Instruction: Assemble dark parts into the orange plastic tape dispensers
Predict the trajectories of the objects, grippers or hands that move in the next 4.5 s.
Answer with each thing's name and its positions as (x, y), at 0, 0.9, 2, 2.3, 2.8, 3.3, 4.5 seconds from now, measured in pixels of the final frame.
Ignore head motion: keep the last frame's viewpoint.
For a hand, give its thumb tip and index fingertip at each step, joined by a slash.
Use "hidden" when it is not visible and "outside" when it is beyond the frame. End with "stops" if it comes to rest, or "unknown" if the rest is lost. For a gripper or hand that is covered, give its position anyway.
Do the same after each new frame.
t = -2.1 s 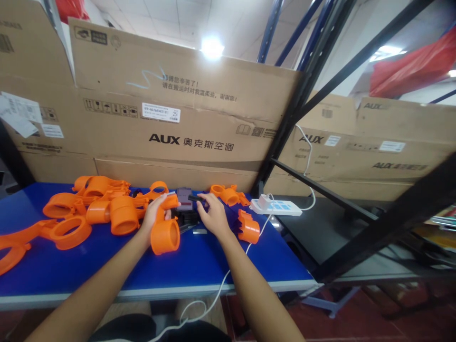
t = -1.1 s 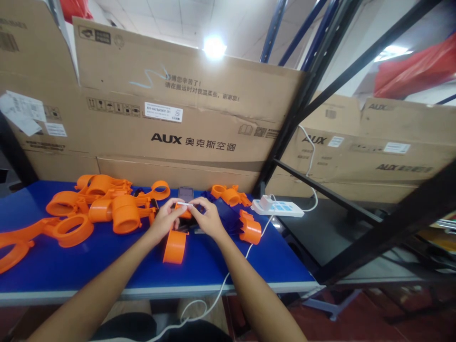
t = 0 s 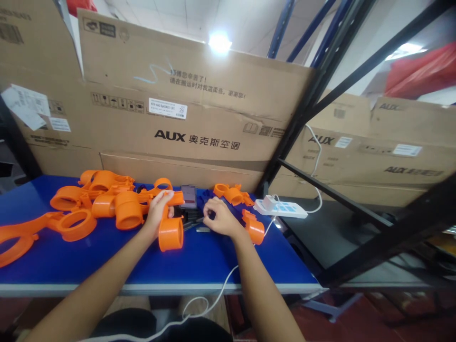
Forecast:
orange tape dispenser: (170, 227) (189, 210) (192, 201) (171, 207) (134, 237) (126, 221) (132, 225)
orange tape dispenser: (129, 210) (129, 210) (126, 219) (106, 197) (120, 178) (160, 189) (190, 220)
dark blue plastic plate: hidden hidden hidden (134, 185) (134, 161) (174, 177) hidden
left hand: (174, 192)/(174, 195) (167, 191)/(170, 185) (133, 220)/(129, 208) (119, 195)/(105, 184) (127, 181)/(109, 166) (164, 193)/(155, 178) (187, 199)/(190, 190)
right hand: (207, 217)/(208, 218) (199, 211)/(194, 201) (201, 192)/(194, 205) (182, 200)/(173, 209) (136, 247)/(132, 247) (157, 232)/(157, 223) (192, 198)/(191, 198)

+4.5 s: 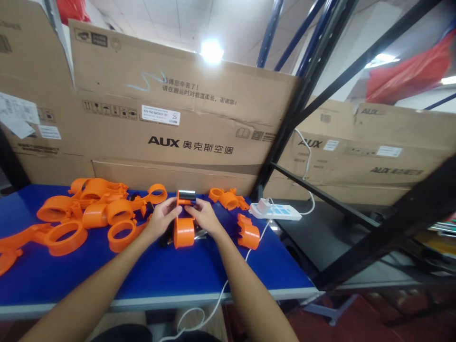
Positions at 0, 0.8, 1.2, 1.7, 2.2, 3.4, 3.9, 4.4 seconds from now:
orange tape dispenser: (184, 227) (182, 228) (181, 227) (177, 227) (169, 223) (175, 229) (178, 235) (177, 234)
left hand: (181, 205)/(184, 196) (177, 201)/(180, 205) (177, 200)/(179, 206) (172, 198)/(174, 203) (162, 191)/(171, 200) (175, 200)/(176, 206) (180, 202)/(180, 204) (178, 200)/(176, 206)
right hand: (186, 204)/(186, 204) (190, 207)/(192, 214) (190, 208)/(193, 215) (187, 207)/(189, 215) (209, 194)/(207, 188) (188, 207)/(190, 190) (186, 210)/(186, 198) (185, 210)/(186, 194)

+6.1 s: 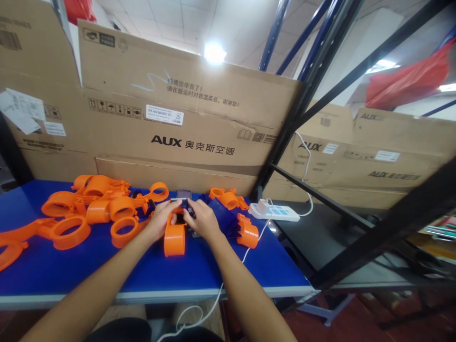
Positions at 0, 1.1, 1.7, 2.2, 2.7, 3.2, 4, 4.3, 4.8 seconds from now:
orange tape dispenser: (175, 235) (173, 233) (176, 235) (164, 225) (170, 231) (176, 237) (169, 227) (181, 215) (204, 193)
small black plastic strip: hidden hidden (185, 200) (188, 201) (182, 212) hidden hidden hidden hidden
small metal blade: hidden hidden hidden (168, 192) (178, 197) (183, 203) (192, 226) hidden hidden
left hand: (181, 200)/(179, 207) (181, 200)/(181, 207) (184, 202)/(183, 205) (166, 188)/(172, 196) (176, 195)/(178, 206) (185, 203)/(185, 208) (169, 191)/(176, 203) (166, 189)/(173, 190) (187, 206)/(189, 200)
right hand: (186, 210)/(185, 198) (207, 192)/(205, 197) (193, 202)/(190, 197) (192, 206)/(190, 202) (188, 205)/(185, 202) (188, 203)/(188, 205) (194, 223)/(193, 220) (184, 225)/(181, 202) (209, 190)/(207, 183)

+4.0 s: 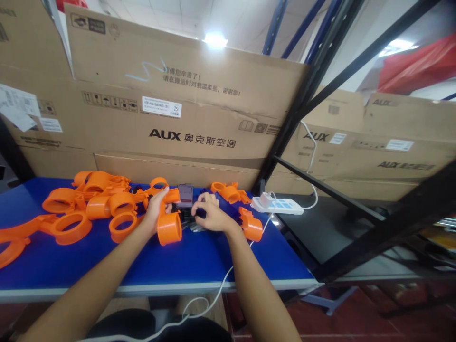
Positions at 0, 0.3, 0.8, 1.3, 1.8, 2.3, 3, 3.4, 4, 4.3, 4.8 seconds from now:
orange tape dispenser: (169, 222) (180, 210) (204, 187) (186, 197) (144, 226) (137, 225) (127, 223) stops
orange tape dispenser: (123, 203) (123, 203) (123, 203) (127, 198) (120, 175) (140, 176) (185, 196) (178, 210) (179, 221) stops
dark blue plastic plate: hidden hidden hidden hidden (138, 184) (153, 190) hidden hidden hidden hidden hidden
left hand: (169, 186)/(176, 198) (165, 184)/(172, 185) (187, 200)/(189, 194) (131, 200)/(133, 191) (117, 173)/(122, 161) (142, 175)/(146, 162) (185, 191)/(187, 181) (178, 188)/(178, 184) (180, 194)/(181, 190) (180, 194)/(181, 189) (178, 192)/(178, 192)
right hand: (195, 218)/(194, 214) (184, 220)/(181, 197) (209, 184)/(207, 177) (186, 195)/(195, 186) (137, 226)/(149, 218) unknown

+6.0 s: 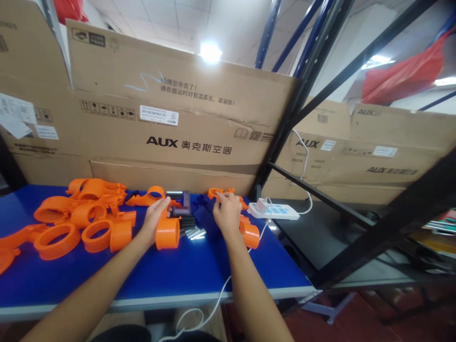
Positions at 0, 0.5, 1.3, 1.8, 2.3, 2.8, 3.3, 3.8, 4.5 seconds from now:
orange tape dispenser: (167, 228) (175, 232) (172, 233) (177, 232) (169, 236) (167, 241) (169, 235) stops
left hand: (170, 197)/(170, 202) (176, 203)/(177, 201) (173, 199)/(171, 209) (177, 202)/(183, 206) (175, 202)/(174, 211) (177, 204)/(175, 210) (172, 199)/(176, 203) (172, 199)/(176, 203) (175, 202)/(174, 207)
right hand: (217, 199)/(214, 192) (185, 210)/(186, 193) (184, 211)/(181, 197) (190, 215)/(183, 201) (184, 214)/(183, 204) (187, 212)/(182, 205) (201, 201)/(204, 199) (202, 201)/(203, 198) (192, 201)/(190, 194)

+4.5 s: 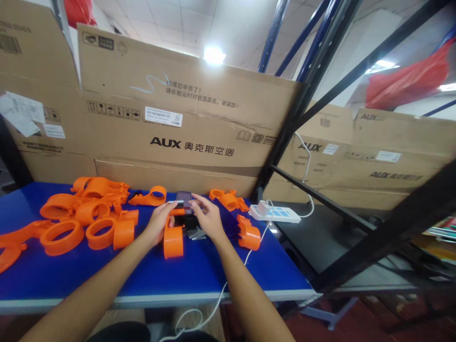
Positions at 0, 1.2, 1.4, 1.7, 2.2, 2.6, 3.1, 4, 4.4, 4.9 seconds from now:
orange tape dispenser: (173, 237) (167, 233) (167, 233) (168, 242) (162, 231) (163, 230) (172, 216) (192, 198) (176, 202) (152, 212)
orange tape dispenser: (154, 197) (154, 197) (154, 197) (154, 197) (154, 197) (154, 197) (154, 197) (153, 195) (134, 182) (144, 186)
small black plastic strip: (184, 203) (181, 218) hidden hidden hidden hidden hidden hidden hidden hidden
small metal blade: hidden hidden (174, 198) (182, 207) (198, 204) (193, 232) hidden hidden hidden hidden
right hand: (194, 202)/(192, 194) (181, 222)/(179, 214) (186, 211)/(184, 205) (185, 208)/(183, 207) (203, 205)/(202, 207) (198, 228)/(196, 228) (181, 225)/(180, 212) (200, 196)/(195, 202) (183, 194)/(178, 202) (171, 195)/(168, 197)

